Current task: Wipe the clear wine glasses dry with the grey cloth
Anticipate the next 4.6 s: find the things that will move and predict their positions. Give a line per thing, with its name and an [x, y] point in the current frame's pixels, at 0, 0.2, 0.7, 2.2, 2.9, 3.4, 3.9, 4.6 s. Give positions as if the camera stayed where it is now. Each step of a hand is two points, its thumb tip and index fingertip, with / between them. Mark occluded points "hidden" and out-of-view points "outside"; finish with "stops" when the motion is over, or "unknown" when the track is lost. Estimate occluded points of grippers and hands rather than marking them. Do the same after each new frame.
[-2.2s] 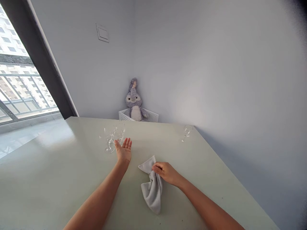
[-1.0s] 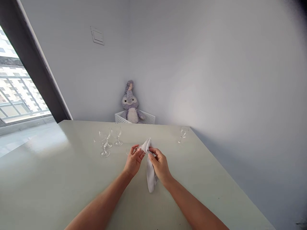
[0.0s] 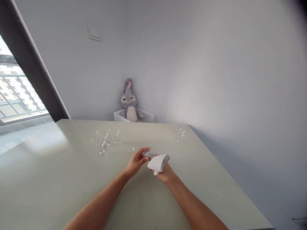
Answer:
grey cloth: [157, 162] [143, 173] [146, 167] [148, 165] [173, 147] [163, 167] [147, 161] [143, 179]
clear wine glass: [143, 154] [144, 156] [143, 155] [145, 155] [149, 152] [153, 156] [149, 147] [140, 142]
left hand: [148, 157]/[149, 149] [145, 151]/[149, 153] [145, 153]/[149, 149] [144, 152]/[148, 147] [144, 156]/[144, 157] [150, 162]/[151, 157] [144, 159]/[146, 155] [141, 149]/[141, 149]
right hand: [151, 157]/[148, 155] [145, 167]/[144, 165] [147, 165]/[146, 161] [150, 164]/[148, 163] [172, 149]/[169, 143] [158, 143]/[158, 154] [144, 159]/[144, 157] [152, 155]/[148, 150]

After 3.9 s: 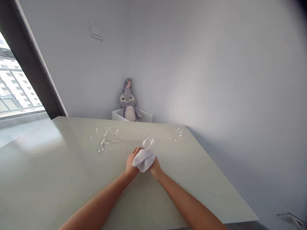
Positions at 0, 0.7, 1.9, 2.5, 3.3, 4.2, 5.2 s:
grey cloth: [145, 160] [141, 176] [142, 174] [142, 174] [140, 175] [156, 155] [146, 159]
clear wine glass: [148, 145] [140, 140] [169, 135] [171, 133] stops
clear wine glass: [115, 134] [115, 134] [115, 134] [115, 134] hidden [139, 140] [143, 149]
left hand: [143, 157]/[144, 154] [140, 147]/[141, 147] [142, 155]/[143, 153] [142, 154]/[142, 152] unknown
right hand: [143, 157]/[143, 155] [151, 153]/[147, 148] [166, 137]/[166, 137] [169, 137]/[169, 135] [152, 158]/[149, 156] [163, 144]/[168, 139] [147, 159]/[143, 150]

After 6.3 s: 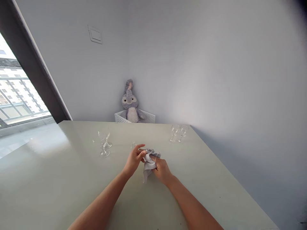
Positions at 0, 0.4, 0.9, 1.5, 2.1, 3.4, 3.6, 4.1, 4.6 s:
grey cloth: [150, 163] [152, 168] [155, 166] [152, 169] [151, 170] [156, 150] [157, 152] [153, 161] [155, 156]
clear wine glass: [145, 154] [144, 153] [147, 153] [146, 151] [145, 153] [147, 150] [153, 156] [152, 149] [152, 144]
left hand: [145, 151]/[146, 146] [147, 154]/[150, 148] [148, 156]/[151, 150] [148, 155]/[150, 146] [147, 155]/[150, 147] [143, 155]/[141, 157] [149, 160]/[148, 161] [149, 160]/[151, 153] [146, 155]/[150, 154]
right hand: [150, 165]/[146, 163] [153, 159]/[152, 158] [158, 154]/[151, 160] [154, 157]/[151, 155] [154, 158]/[150, 158] [155, 160]/[152, 150] [154, 158]/[152, 152] [159, 153]/[152, 154] [158, 159]/[154, 157]

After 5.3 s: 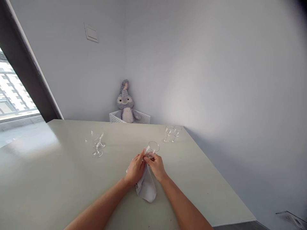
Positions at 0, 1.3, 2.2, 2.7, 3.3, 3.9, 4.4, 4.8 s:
grey cloth: [146, 185] [146, 185] [136, 171] [145, 171] [144, 160] [144, 166] stops
clear wine glass: [153, 150] [172, 139] stops
clear wine glass: [95, 145] [95, 145] [96, 148] [102, 149] [139, 151] [142, 149] [142, 152] [142, 153]
left hand: [145, 161]/[146, 149] [144, 161]/[147, 156] [89, 153]/[93, 152] [94, 148]/[98, 149] [135, 147]/[136, 146] [143, 155]/[143, 145] stops
right hand: [146, 157]/[145, 154] [170, 145]/[171, 143] [136, 180]/[137, 177] [145, 167]/[147, 166] [142, 158]/[141, 149] [149, 154]/[144, 152] [148, 155]/[144, 154] [148, 156]/[144, 155]

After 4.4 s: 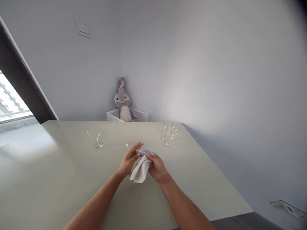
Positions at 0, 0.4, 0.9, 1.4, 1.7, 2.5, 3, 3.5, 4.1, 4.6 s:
grey cloth: [141, 166] [143, 166] [143, 166] [144, 168] [139, 164] [148, 144] [150, 152] [145, 159] [141, 164] [133, 175]
clear wine glass: [140, 150] [140, 151] [140, 152] [139, 152] [137, 155] [138, 148] [148, 149] [145, 144] [138, 149] [123, 153]
left hand: [139, 152]/[140, 144] [139, 153]/[140, 144] [139, 154]/[141, 144] [140, 154]/[142, 145] [135, 149]/[139, 148] [132, 152]/[134, 153] [141, 156]/[143, 151] [139, 153]/[141, 145] [142, 155]/[138, 147] [133, 151]/[132, 148]
right hand: [147, 153]/[142, 152] [146, 154]/[142, 154] [147, 154]/[142, 153] [147, 153]/[143, 154] [139, 164]/[138, 162] [145, 157]/[143, 149] [159, 144]/[151, 145] [144, 154]/[140, 156] [142, 157]/[141, 161] [134, 162]/[131, 168]

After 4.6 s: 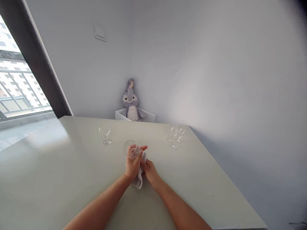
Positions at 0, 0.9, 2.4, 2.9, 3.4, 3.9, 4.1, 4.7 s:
grey cloth: [139, 172] [136, 184] [134, 178] [140, 174] [150, 158] [148, 158] stops
clear wine glass: [132, 151] [186, 145] [182, 140] stops
clear wine glass: [106, 135] [106, 135] [106, 135] [109, 136] [139, 147] [138, 148] [141, 150] [139, 148]
left hand: [141, 150]/[140, 147] [152, 159]/[150, 150] [104, 140]/[102, 141] [102, 137]/[108, 138] [137, 146]/[138, 142] [142, 148]/[142, 143] stops
right hand: [141, 160]/[137, 166] [179, 146]/[179, 145] [141, 165]/[148, 168] [148, 161]/[148, 162] [160, 151]/[159, 150] [155, 156]/[154, 161] stops

